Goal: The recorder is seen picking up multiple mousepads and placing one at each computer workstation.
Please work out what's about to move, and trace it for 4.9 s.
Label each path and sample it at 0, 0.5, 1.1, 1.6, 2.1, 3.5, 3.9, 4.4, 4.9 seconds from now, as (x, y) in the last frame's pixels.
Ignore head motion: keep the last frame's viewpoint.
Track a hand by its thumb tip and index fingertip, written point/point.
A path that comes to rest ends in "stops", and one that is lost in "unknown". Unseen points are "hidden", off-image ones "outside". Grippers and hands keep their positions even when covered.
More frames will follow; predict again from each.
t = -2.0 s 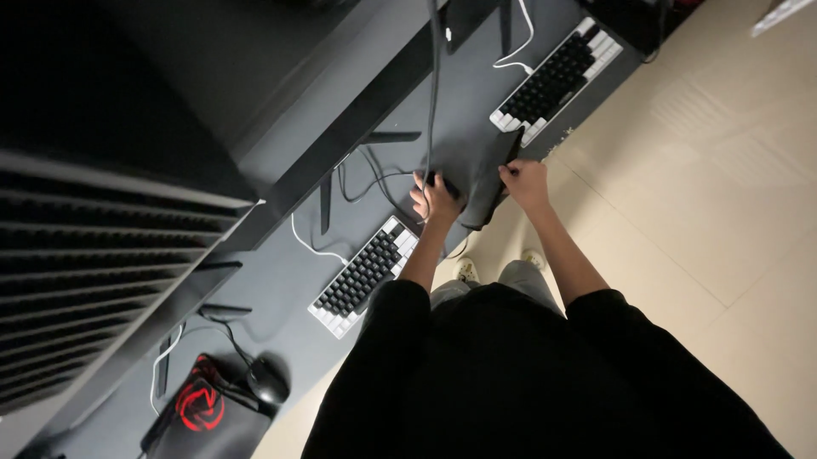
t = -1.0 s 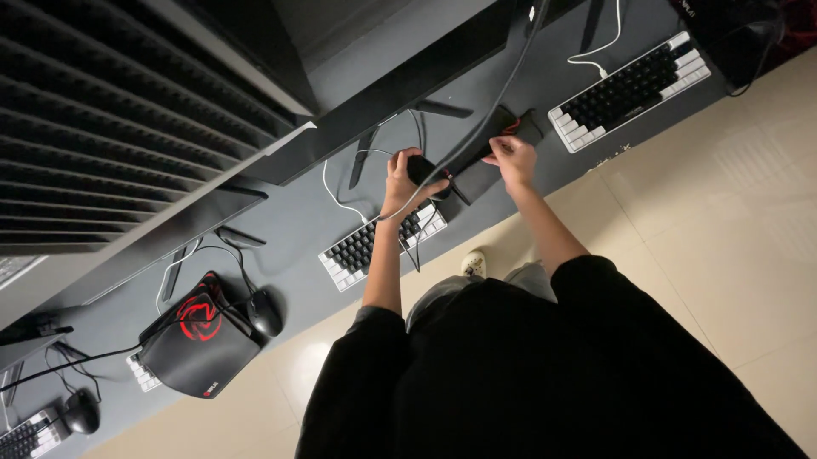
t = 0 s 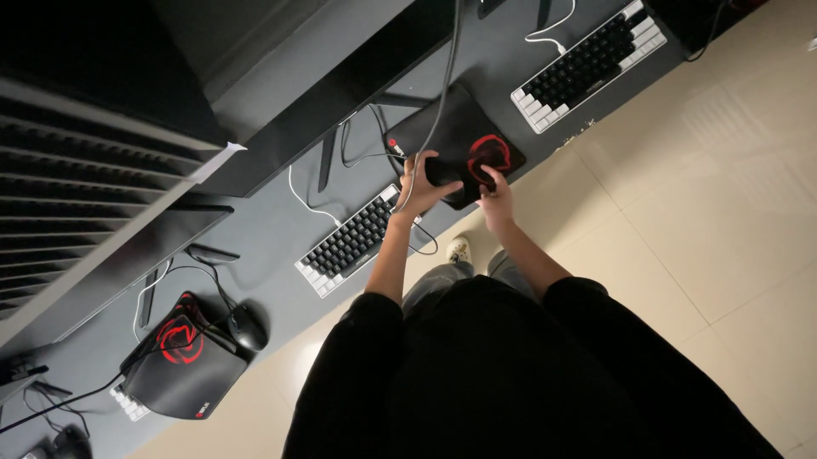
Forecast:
black mousepad with red logo: (456, 142) (451, 141) (458, 144) (451, 145) (447, 151) (453, 160) (447, 165) stops
black wired mouse: (442, 172) (440, 172) (440, 176) (444, 172) (460, 174) stops
left hand: (459, 187)/(433, 151) (461, 188)/(433, 154) (461, 191)/(432, 156) (467, 190)/(443, 154) (471, 196)/(456, 152) (456, 228)/(453, 221) stops
right hand: (478, 186)/(481, 165) (499, 194)/(494, 157) (495, 182)/(490, 152) (480, 189)/(492, 172) (479, 194)/(490, 193) (482, 206)/(482, 205) (467, 198)/(470, 186) (451, 197)/(439, 166) (499, 180)/(493, 157)

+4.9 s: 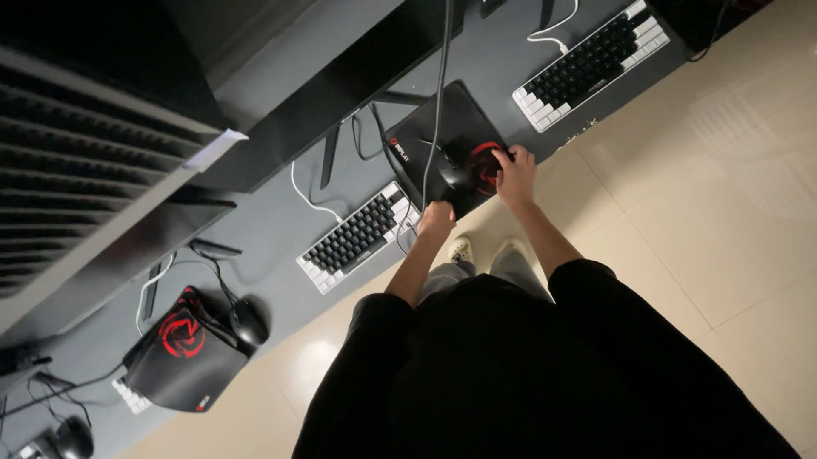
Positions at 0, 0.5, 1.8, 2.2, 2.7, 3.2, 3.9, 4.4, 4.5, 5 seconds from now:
black mousepad with red logo: (451, 145) (479, 150) (503, 141) (578, 208) stops
black wired mouse: (451, 167) (451, 167) (500, 157) (506, 207) stops
black mousepad with red logo: (183, 358) (183, 358) (183, 358) (183, 358) (183, 358) (183, 358) (364, 264) (367, 290) (369, 306) (427, 391)
stack of black mousepads: (186, 351) (186, 351) (186, 351) (186, 351) (186, 351) (186, 351) (363, 251) (368, 274) (371, 289) (418, 365)
left hand: (455, 225)/(453, 219) (463, 220)/(459, 216) (466, 210)/(470, 207) (468, 244)/(469, 237) (421, 304)/(418, 297) (408, 317)/(405, 313) (364, 286)/(344, 295) (367, 290)/(373, 301) (370, 300)/(377, 297) (405, 360)/(400, 349)
right hand: (501, 174)/(495, 150) (501, 195)/(497, 171) (488, 189)/(471, 159) (467, 243)/(458, 227) (430, 284)/(419, 274) (408, 269)/(396, 263) (397, 224)/(391, 191) (390, 239)/(372, 214) (388, 253)/(363, 231) (420, 353)/(377, 343)

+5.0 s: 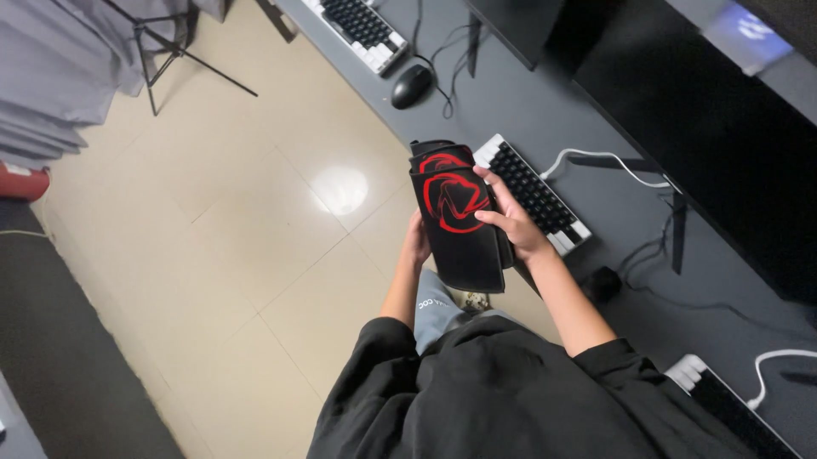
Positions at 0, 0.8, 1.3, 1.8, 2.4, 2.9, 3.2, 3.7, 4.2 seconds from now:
black mousepad with red logo: (461, 227) (431, 142) (487, 85) (481, 34) (464, 31) (579, 86) (645, 161) (794, 166) (726, 165)
black wired mouse: (600, 286) (600, 286) (600, 286) (600, 286) (600, 286) (600, 286) (600, 286) (705, 126) (747, 96)
stack of black mousepads: (460, 217) (444, 148) (498, 109) outside stops
left hand: (425, 207)/(434, 199) (392, 155)/(388, 146) (441, 111)/(437, 103) (444, 100)/(444, 93) (424, 111)/(431, 108) (541, 153)/(550, 153) (602, 190)/(614, 186) (605, 214)/(644, 177) (616, 190)/(650, 138)
right hand: (479, 216)/(474, 169) (486, 158)/(484, 136) (531, 144)/(556, 120) (495, 117)/(524, 73) (476, 155)/(485, 151) (575, 221)/(579, 221) (624, 255)/(628, 257) (691, 274)/(700, 270) (700, 222)/(689, 227)

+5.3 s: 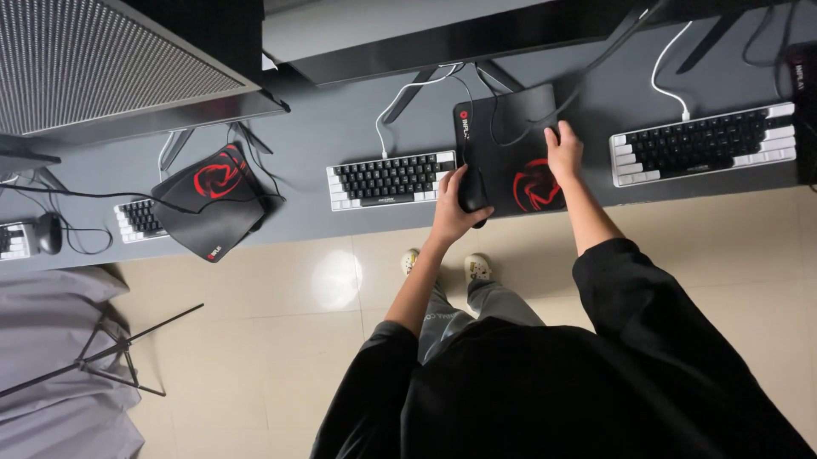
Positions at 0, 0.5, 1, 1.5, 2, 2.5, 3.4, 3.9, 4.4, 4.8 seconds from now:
black mousepad with red logo: (511, 150) (500, 149) (498, 152) (503, 167) (503, 170) (505, 182) (613, 407) stops
black wired mouse: (472, 191) (483, 194) (490, 177) (498, 176) (493, 193) stops
black mousepad with red logo: (211, 204) (211, 204) (211, 204) (211, 204) (211, 204) (211, 204) (211, 204) (211, 204) (364, 269) (367, 272)
stack of black mousepads: (214, 200) (214, 200) (214, 200) (214, 200) (214, 200) (214, 200) (214, 200) (214, 200) (365, 265) (367, 268)
left hand: (491, 211)/(464, 165) (498, 214)/(478, 169) (505, 199)/(488, 153) (513, 194)/(490, 150) (475, 229)/(477, 220) (474, 221)/(474, 221) (437, 270)/(440, 262) (383, 338)/(382, 333) (353, 316)/(334, 314) (346, 305)/(343, 304)
right hand: (544, 127)/(555, 123) (552, 172)/(561, 158) (537, 190)/(540, 182) (507, 217)/(508, 212) (509, 216)/(508, 214) (511, 222)/(509, 219) (460, 262)/(460, 258) (425, 327)/(418, 320) (421, 266)/(422, 248) (411, 253)/(428, 229)

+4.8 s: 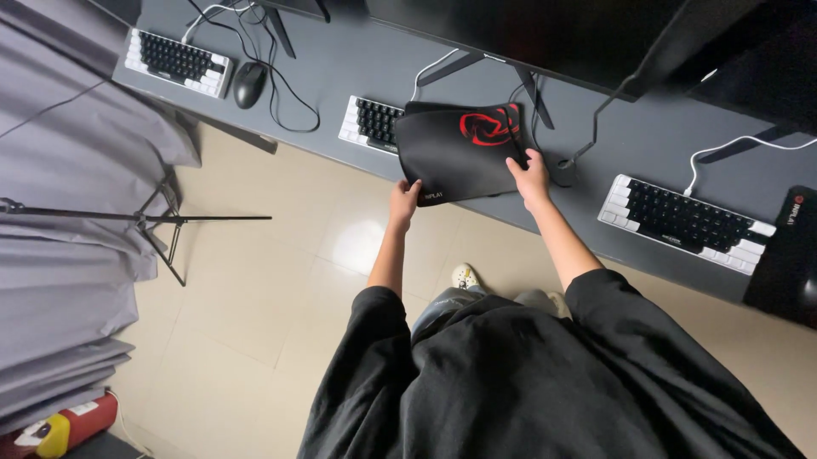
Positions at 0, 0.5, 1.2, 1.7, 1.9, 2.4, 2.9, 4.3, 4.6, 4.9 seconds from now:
black mousepad with red logo: (460, 154) (469, 160) (425, 235) (374, 250) (362, 231) (376, 200) (374, 181) (474, 175) (492, 172) (492, 171)
black wired mouse: hidden hidden (557, 285) (557, 285) (557, 285) (557, 285) (557, 285) (557, 285) (457, 68) (460, 98)
stack of black mousepads: (462, 150) (471, 154) (418, 244) (362, 268) (344, 247) (348, 204) (343, 174) (123, 17) stops
left hand: (418, 179)/(412, 179) (428, 177)/(418, 173) (381, 248)/(372, 254) (334, 285)/(329, 290) (316, 262)/(312, 264) (339, 230)/(332, 230) (339, 211)/(330, 198) (439, 166)/(451, 163) (482, 129)/(482, 94) (486, 141)/(499, 88)
right hand: (509, 160)/(535, 146) (510, 173)/(524, 165) (441, 237)/(434, 218) (402, 255)/(401, 243) (388, 233)/(388, 224) (406, 196)/(413, 181) (412, 184)/(423, 173) (470, 174)/(475, 179) (499, 176)/(495, 179) (501, 173)/(496, 177)

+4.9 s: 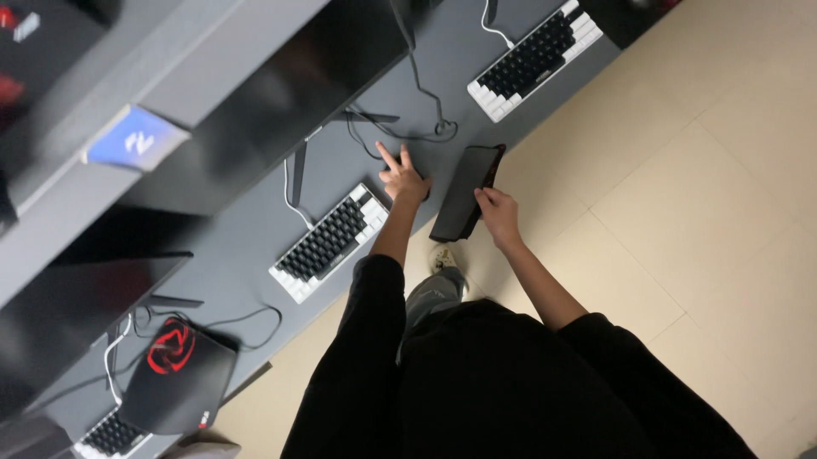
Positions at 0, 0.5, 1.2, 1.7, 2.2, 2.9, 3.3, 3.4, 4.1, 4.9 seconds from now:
black mousepad with red logo: (465, 193) (466, 187) (448, 174) (450, 191) (446, 191) (431, 185) (422, 183) (423, 186) (463, 203) (480, 203)
black wired mouse: (415, 179) (433, 158) (415, 217) (429, 203) (428, 203) (426, 187) (419, 173) (420, 175) (456, 205) (456, 205)
left hand: (433, 180)/(400, 139) (446, 172)/(437, 140) (414, 186)/(393, 176) (446, 194)/(425, 179) (443, 196)/(424, 180) (448, 195)/(426, 174) (441, 195)/(407, 168) (440, 194)/(405, 169) (478, 268)/(476, 263) (489, 270)/(488, 270)
right hand: (477, 188)/(474, 194) (474, 188)/(475, 187) (449, 190)/(442, 182) (485, 224)/(489, 196) (481, 220)/(470, 197) (466, 229)/(470, 198) (467, 230)/(463, 220) (466, 227)/(462, 219) (519, 214)/(519, 195) (531, 222)/(528, 214)

